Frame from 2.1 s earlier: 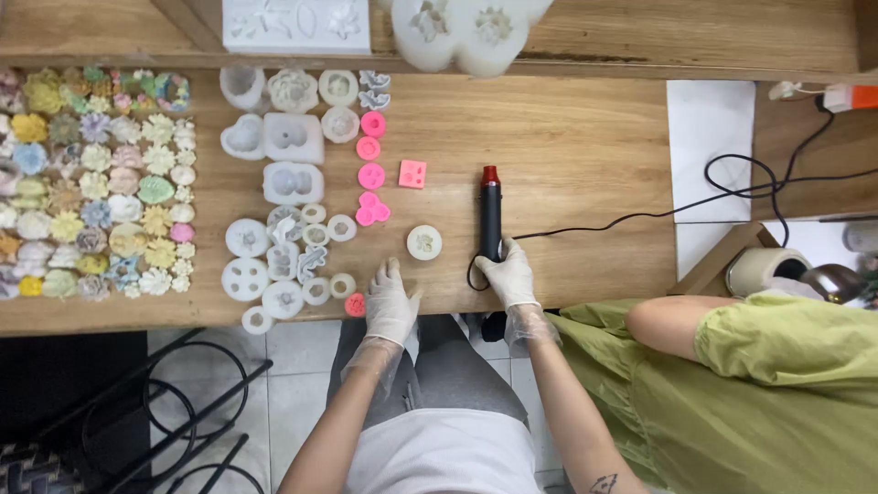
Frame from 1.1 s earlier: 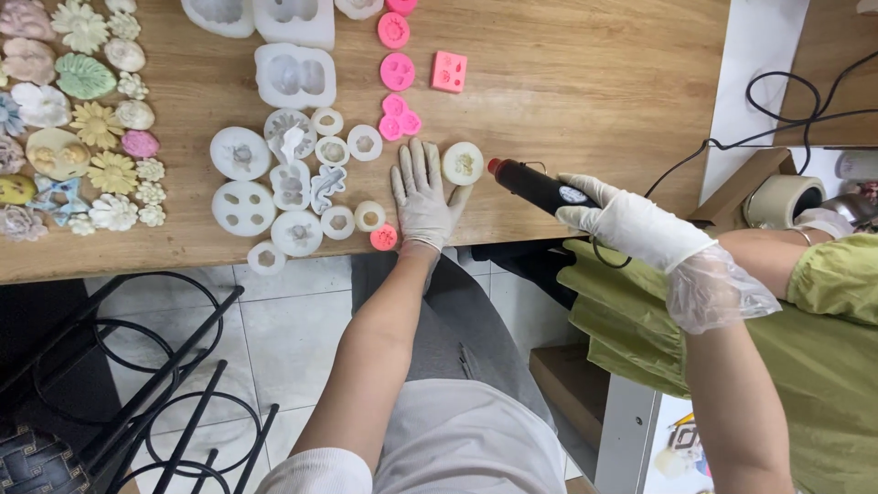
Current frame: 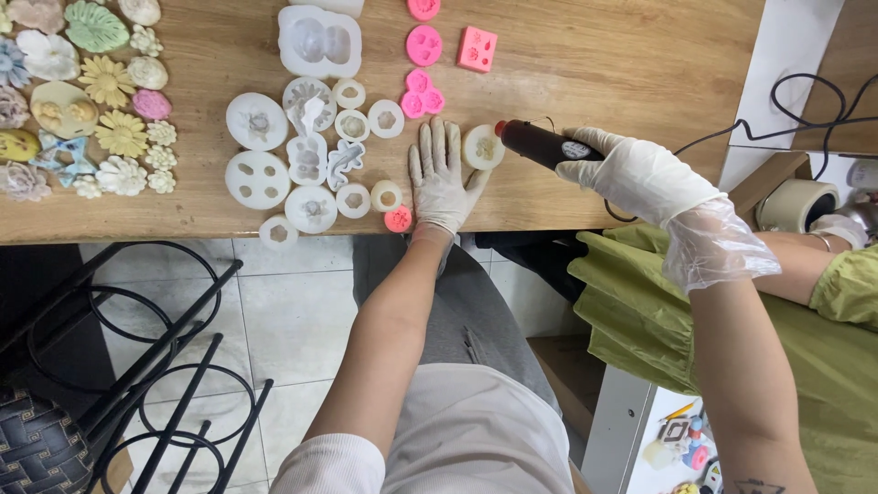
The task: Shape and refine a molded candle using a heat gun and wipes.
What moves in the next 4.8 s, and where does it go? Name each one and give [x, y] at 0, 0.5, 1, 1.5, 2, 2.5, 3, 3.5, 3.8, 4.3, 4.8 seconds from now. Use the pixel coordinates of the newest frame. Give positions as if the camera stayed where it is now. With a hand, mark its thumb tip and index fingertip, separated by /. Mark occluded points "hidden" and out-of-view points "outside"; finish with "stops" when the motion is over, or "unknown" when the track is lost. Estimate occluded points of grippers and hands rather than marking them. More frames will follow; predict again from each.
black heat gun with red nozzle: [553, 150] [559, 162] [556, 160] [555, 150] [530, 143] [540, 137] [522, 139] [518, 139] [516, 145] [514, 160] [514, 149]
right hand: [560, 172]/[572, 142] [563, 178]/[576, 148] [568, 187]/[575, 155] [562, 172]/[576, 138] [533, 156]/[544, 125] [536, 153]/[553, 124] [523, 144]/[539, 108] [515, 152]/[532, 124] [514, 158]/[529, 133] [513, 165]/[526, 134] [515, 166]/[526, 136]

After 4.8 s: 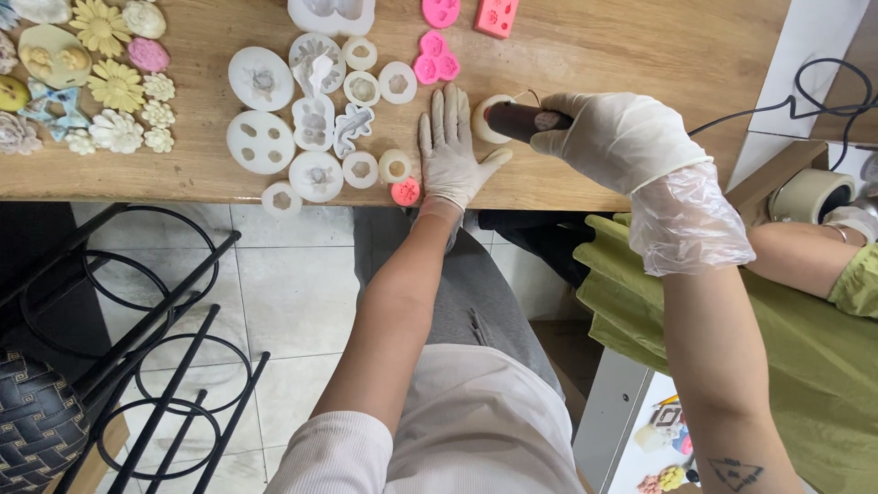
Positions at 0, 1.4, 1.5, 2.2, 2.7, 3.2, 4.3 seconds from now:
black heat gun with red nozzle: [535, 125] [568, 145] [565, 121] [575, 127] [588, 162] [633, 165] [592, 89]
round white silicone flower mold: [494, 119] [494, 119] [494, 119] [494, 119] [494, 119] [516, 118] [478, 118]
left hand: [510, 155]/[458, 91] [486, 177]/[460, 96] [483, 180]/[458, 101] [483, 186]/[444, 119] [482, 175]/[449, 117] [508, 149]/[492, 94] [486, 147]/[457, 99]
right hand: [536, 142]/[547, 111] [559, 156]/[564, 137] [557, 141]/[581, 141] [589, 139]/[592, 108] [604, 185]/[595, 166] [659, 192]/[659, 157] [590, 131]/[590, 124]

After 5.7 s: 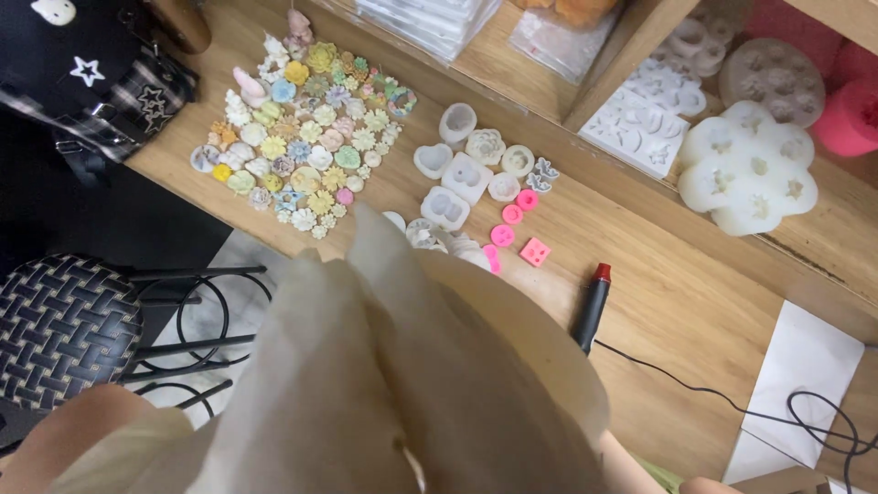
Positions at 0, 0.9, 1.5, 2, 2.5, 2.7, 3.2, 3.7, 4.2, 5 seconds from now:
round white silicone flower mold: hidden [511, 279] [693, 371] [677, 350] [654, 348] [641, 341] [642, 331] [643, 333] [632, 328] [635, 327]
small white wipe: hidden [604, 312] [740, 442] [740, 406] [691, 355] [667, 335] [637, 362] [676, 351] [636, 365] [644, 364]
right hand: [481, 270]/[481, 263] [630, 311]/[601, 299] [762, 449]/[749, 430] [748, 414]/[748, 404] [696, 358]/[718, 337] [662, 343]/[680, 322] [627, 370]/[641, 355] [678, 351]/[691, 338] [631, 369]/[646, 355] [638, 363]/[656, 352]

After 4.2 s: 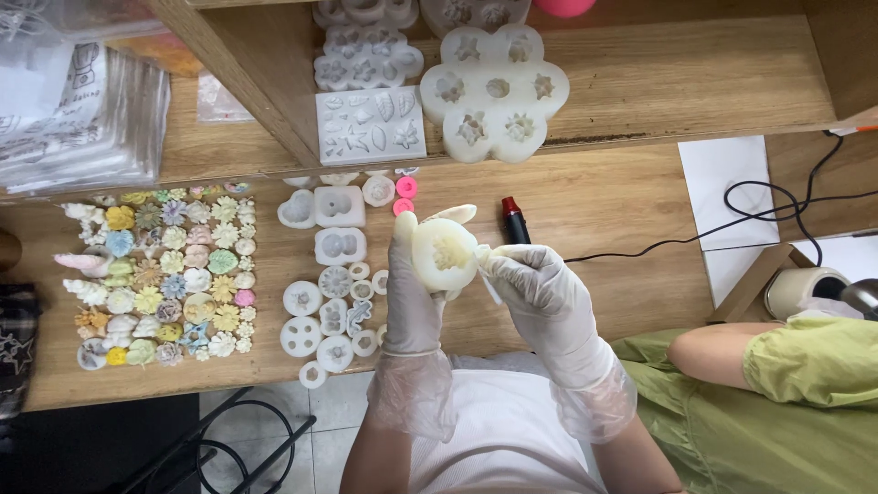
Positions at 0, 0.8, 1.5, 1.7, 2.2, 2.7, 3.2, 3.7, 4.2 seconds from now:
round white silicone flower mold: [444, 254] [447, 252] [449, 252] [447, 250] [476, 254] [474, 266] [462, 273] [461, 284] [457, 283]
small white wipe: [487, 272] [490, 268] [488, 263] [485, 271] [540, 277] [504, 283] [515, 288] [490, 291] [497, 295]
left hand: [399, 216]/[465, 214] [399, 217]/[469, 214] [403, 216]/[471, 213] [401, 217]/[471, 210] [417, 225]/[467, 216] [454, 230]/[472, 228] [436, 244]/[470, 242] [432, 256]/[464, 251] [417, 274]/[445, 253]
right hand: [489, 277]/[486, 259] [489, 269]/[489, 253] [487, 262]/[487, 243] [483, 278]/[479, 260] [539, 279]/[539, 264] [499, 291]/[499, 271] [515, 288]/[516, 270] [490, 294]/[486, 276] [501, 292]/[499, 278]

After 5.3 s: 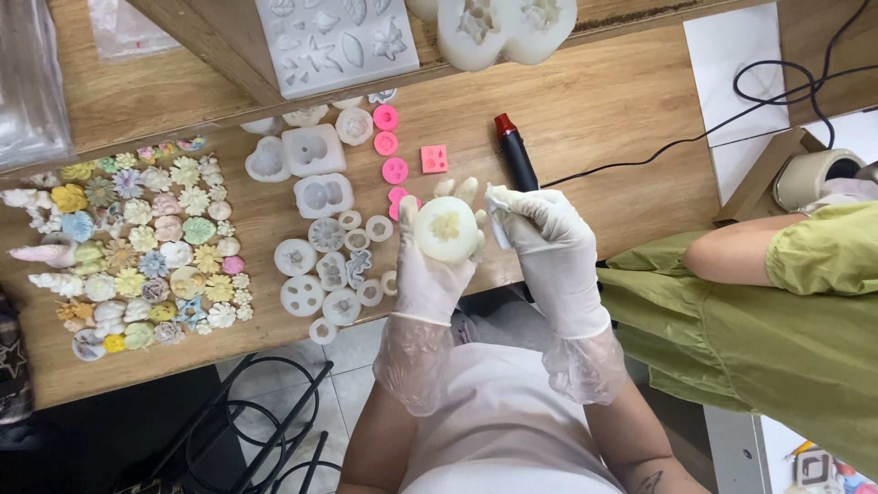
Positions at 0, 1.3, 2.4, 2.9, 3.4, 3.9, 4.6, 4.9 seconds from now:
black heat gun with red nozzle: [520, 165] [520, 165] [520, 165] [524, 169] [534, 162] [577, 167] [591, 241] [569, 243]
round white silicone flower mold: [446, 229] [440, 217] [453, 265] [420, 252] [395, 243] [410, 206] [462, 163] [457, 166]
small white wipe: [497, 215] [464, 250] [481, 286] hidden hidden hidden hidden hidden
left hand: [402, 203]/[449, 187] [399, 202]/[424, 179] [423, 233]/[451, 232] [386, 237]/[424, 224] [363, 227]/[402, 217] [380, 180]/[421, 182] [442, 124]/[461, 134] [441, 130]/[460, 137]
right hand: [502, 215]/[494, 199] [467, 247]/[469, 227] [488, 244]/[482, 227] [517, 214]/[546, 169] [545, 177]/[518, 170] [568, 235]/[556, 186] [597, 304]/[582, 226] [575, 294]/[559, 222]

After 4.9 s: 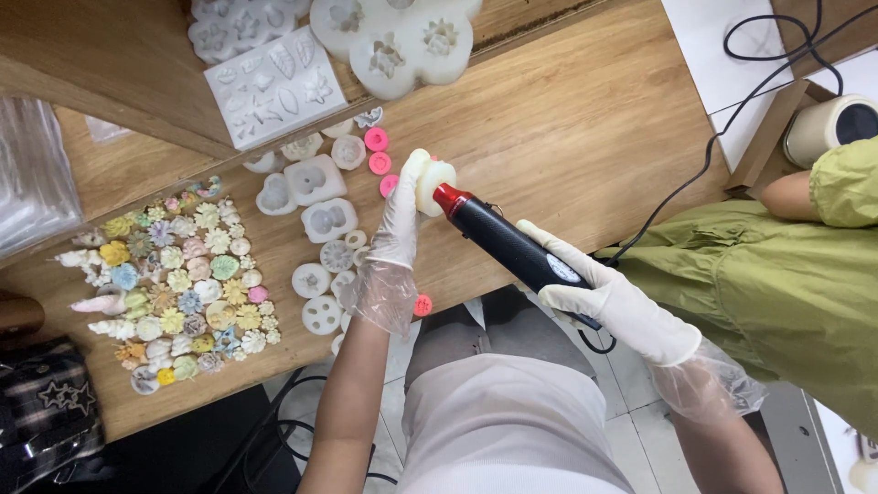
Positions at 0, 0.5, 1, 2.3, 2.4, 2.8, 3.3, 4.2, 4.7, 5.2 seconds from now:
black heat gun with red nozzle: [519, 255] [519, 264] [525, 260] [522, 263] [509, 272] [504, 276] [507, 280] [502, 275] [530, 240] [535, 186]
round white silicone flower mold: [435, 187] [432, 201] [434, 202] [431, 201] [429, 199] [429, 198] [422, 200] [427, 202] [428, 193] [421, 199]
left hand: [413, 157]/[435, 159] [418, 168]/[436, 171] [420, 172]/[441, 178] [407, 171]/[433, 176] [405, 171]/[432, 177] [405, 171]/[428, 175] [396, 172]/[421, 176] [403, 174]/[424, 174] [405, 164]/[425, 166] [392, 178]/[429, 174]
right hand: [540, 301]/[524, 231] [538, 309]/[523, 238] [546, 303]/[533, 234] [539, 302]/[529, 234] [532, 314]/[522, 250] [528, 320]/[513, 250] [532, 323]/[524, 258] [519, 315]/[509, 245] [541, 284]/[533, 217] [537, 213]/[539, 179]

